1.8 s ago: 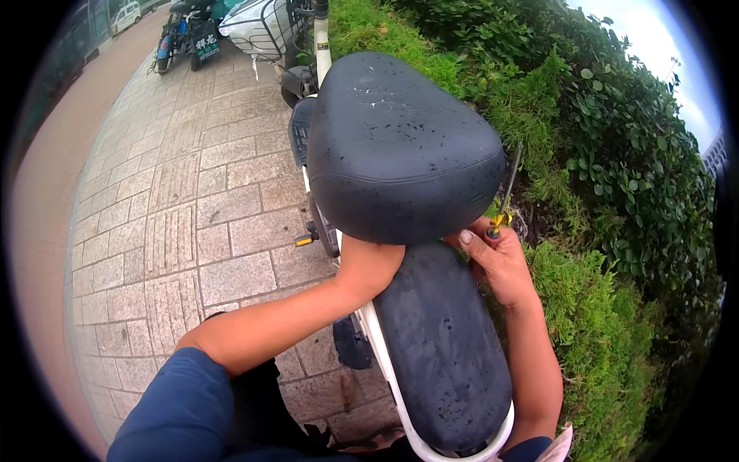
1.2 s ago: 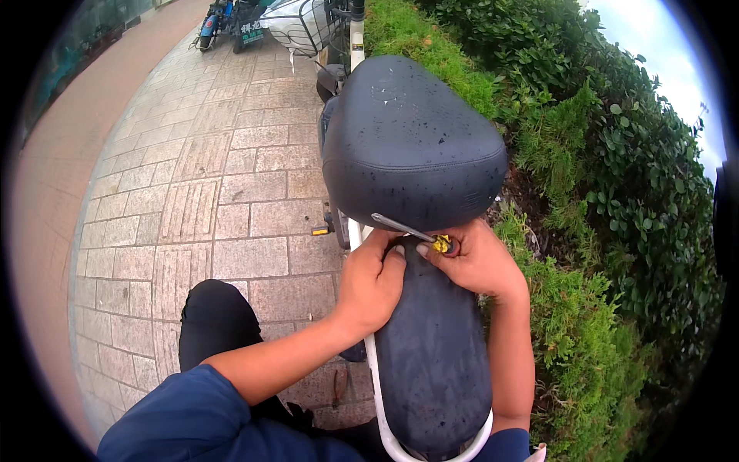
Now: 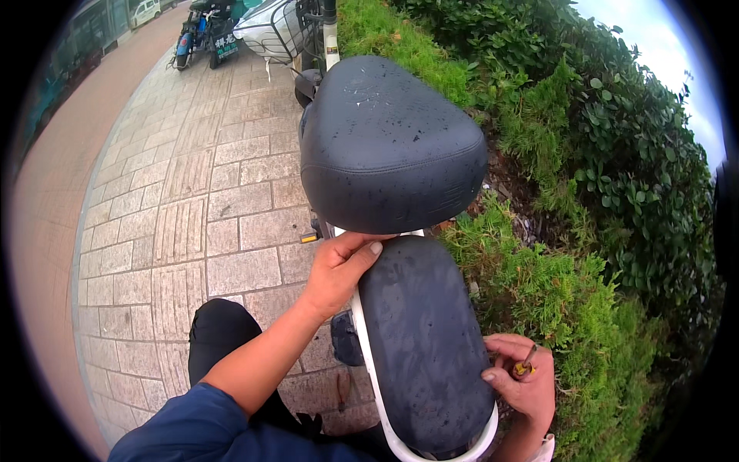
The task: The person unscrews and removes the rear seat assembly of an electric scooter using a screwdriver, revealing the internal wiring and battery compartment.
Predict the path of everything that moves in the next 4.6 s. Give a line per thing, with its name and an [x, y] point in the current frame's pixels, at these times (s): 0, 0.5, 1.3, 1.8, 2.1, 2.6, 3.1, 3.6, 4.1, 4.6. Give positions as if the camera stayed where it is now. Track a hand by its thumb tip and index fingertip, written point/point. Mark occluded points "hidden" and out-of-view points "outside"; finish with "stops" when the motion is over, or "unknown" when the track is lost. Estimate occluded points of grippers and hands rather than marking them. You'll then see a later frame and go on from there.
screwdriver with red and yellow handle: [525, 364] [472, 431] [468, 445] [486, 433] [489, 428] [485, 434] [473, 437] [432, 248] [424, 251] [492, 338]
black oblong seat cushion: [424, 343] [414, 340] [411, 332] [414, 331] [416, 333] [416, 332] [406, 342] [409, 341] [418, 349] [423, 340]
right hand: [480, 373]/[490, 337] [448, 451]/[479, 367] [458, 434]/[486, 367] [455, 439]/[487, 366] [460, 434]/[485, 363] [456, 438]/[482, 367] [457, 440]/[474, 372] [418, 256]/[423, 231] [412, 260]/[401, 235] [465, 339]/[475, 309]

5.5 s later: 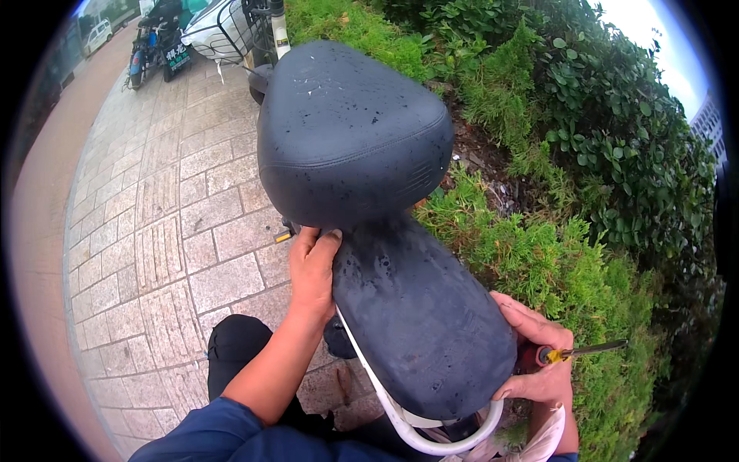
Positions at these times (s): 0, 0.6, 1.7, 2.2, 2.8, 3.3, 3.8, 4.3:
screwdriver with red and yellow handle: [560, 353] [616, 303] [623, 374] [622, 374] [614, 379] [607, 377] [595, 372] [601, 386]
black oblong seat cushion: [420, 316] [443, 262] [333, 220] [263, 273] [294, 195] stops
left hand: [333, 235]/[341, 210] [364, 206]/[355, 184] [262, 158]/[268, 148] [261, 248]/[268, 231] [343, 241]/[370, 224] [408, 279]/[457, 215] [404, 274]/[451, 213] [401, 281]/[449, 210]
right hand: [491, 393]/[506, 302] [608, 289]/[590, 266] [613, 345]/[612, 333] [602, 359]/[605, 342] [595, 364]/[602, 348] [592, 365]/[599, 351] [584, 363]/[597, 342] [593, 369]/[598, 346]

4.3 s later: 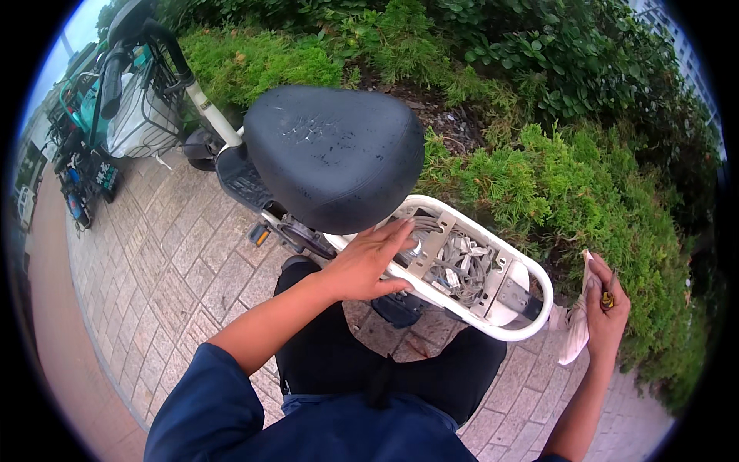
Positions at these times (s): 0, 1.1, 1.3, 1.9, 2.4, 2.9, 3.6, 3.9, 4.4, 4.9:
screwdriver with red and yellow handle: [607, 298] [608, 354] [498, 320] [509, 238] [519, 224] [487, 230] [532, 282] [487, 306] [511, 291] [514, 244]
grey wire bundle with white connectors: [461, 264] [461, 264] [461, 264] [456, 251] [462, 241] [455, 247] [463, 261] stops
left hand: [405, 287]/[410, 216] [403, 295]/[412, 238] [404, 294]/[412, 248] [409, 278]/[410, 227] [413, 274]/[411, 223] [413, 274]/[411, 226] [410, 275]/[407, 226] [414, 275]/[421, 230] [425, 276]/[450, 244] [426, 277]/[441, 265]
right hand: [595, 284]/[594, 262] [559, 326]/[570, 296] [474, 321]/[496, 291] [475, 247]/[486, 236] [491, 230]/[497, 208] [470, 230]/[467, 242] [501, 287]/[506, 270] [467, 313]/[474, 301] [486, 297]/[489, 287] [494, 258]/[500, 247]

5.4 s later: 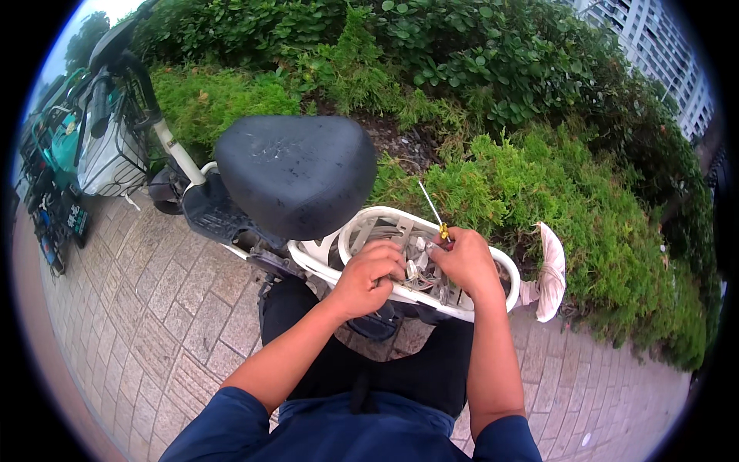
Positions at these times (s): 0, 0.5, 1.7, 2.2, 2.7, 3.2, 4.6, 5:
screwdriver with red and yellow handle: [443, 230] [444, 214] [467, 215] [456, 212] [475, 213] [436, 225] [454, 231] [449, 270]
left hand: [385, 280]/[398, 277] [386, 284]/[405, 283] [423, 238]/[424, 228] [417, 233]/[419, 229] [402, 229]/[402, 207] [393, 236]/[401, 216] [351, 238]/[362, 218] [341, 240]/[353, 214]
right hand: [435, 252]/[443, 244] [435, 237]/[440, 226] [439, 220]/[443, 215] [433, 219]/[434, 214] [455, 218]/[458, 218] [421, 253]/[433, 234] [441, 250]/[451, 236] [440, 284]/[457, 262]

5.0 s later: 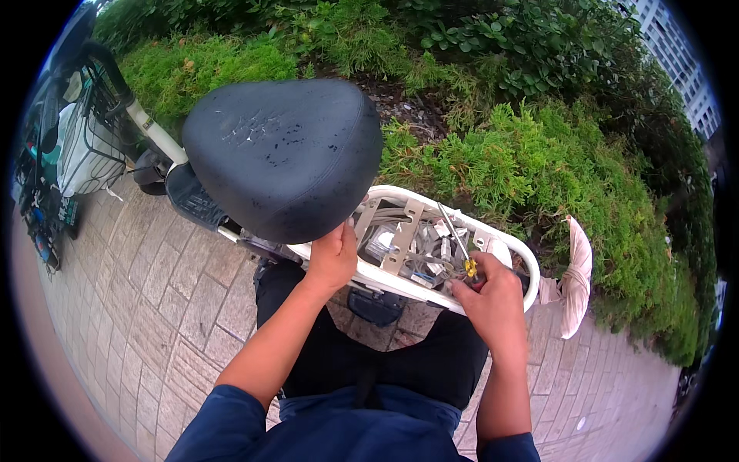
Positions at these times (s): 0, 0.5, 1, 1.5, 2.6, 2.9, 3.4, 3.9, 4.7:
screwdriver with red and yellow handle: [469, 264] [480, 170] [518, 239] [476, 280] [439, 227] [461, 224] [457, 218] [488, 243] [601, 263]
grey wire bundle with white connectors: [433, 252] [432, 237] [416, 241] [416, 249] [407, 245] [415, 245] [421, 242] [422, 245] [445, 250]
left hand: [343, 227]/[357, 195] [374, 235]/[369, 190] [392, 249]/[391, 226] [386, 265]/[368, 261] [379, 236]/[365, 251] [381, 233]/[367, 251] [401, 239]/[385, 245] [406, 245]/[393, 234] [406, 274]/[402, 232]
right hand: [459, 281]/[477, 255] [447, 184]/[446, 172] [486, 253]/[488, 233] [471, 316]/[470, 288] [450, 253]/[453, 247] [449, 252]/[458, 250] [459, 238]/[467, 236] [474, 262]/[487, 260] [556, 240]/[553, 249]

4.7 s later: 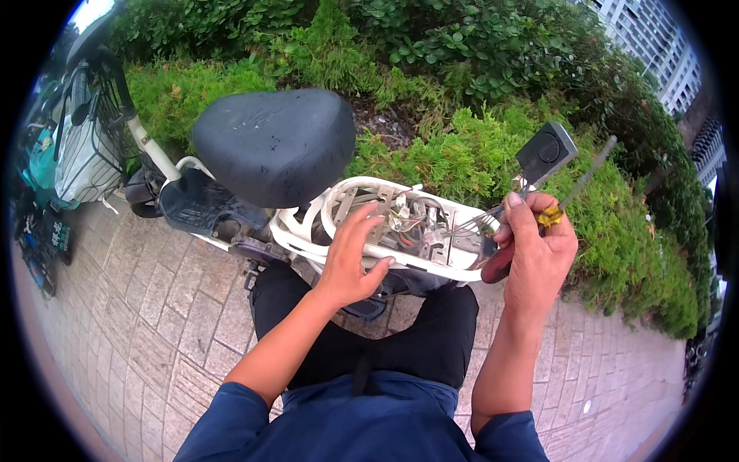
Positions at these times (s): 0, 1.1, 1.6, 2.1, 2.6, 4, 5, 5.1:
screwdriver with red and yellow handle: [551, 215] [446, 247] [459, 235] [459, 236] [462, 245] [540, 240] [535, 239] [534, 239]
grey wire bundle with white connectors: [413, 222] [409, 212] [413, 209] [413, 209] [414, 208] [367, 204] [405, 202] [403, 206]
left hand: [386, 258]/[379, 220] [420, 243]/[430, 231] [418, 248]/[429, 236] [419, 246]/[428, 237] [421, 248]/[426, 242] [421, 233]/[431, 220] [408, 223]/[412, 192] [407, 224]/[413, 197]
right hand: [506, 202]/[505, 211] [434, 250]/[441, 233] [442, 253]/[445, 240] [441, 253]/[446, 237] [446, 259]/[450, 243] [530, 229]/[537, 213] [525, 225]/[531, 216] [524, 224]/[531, 215]

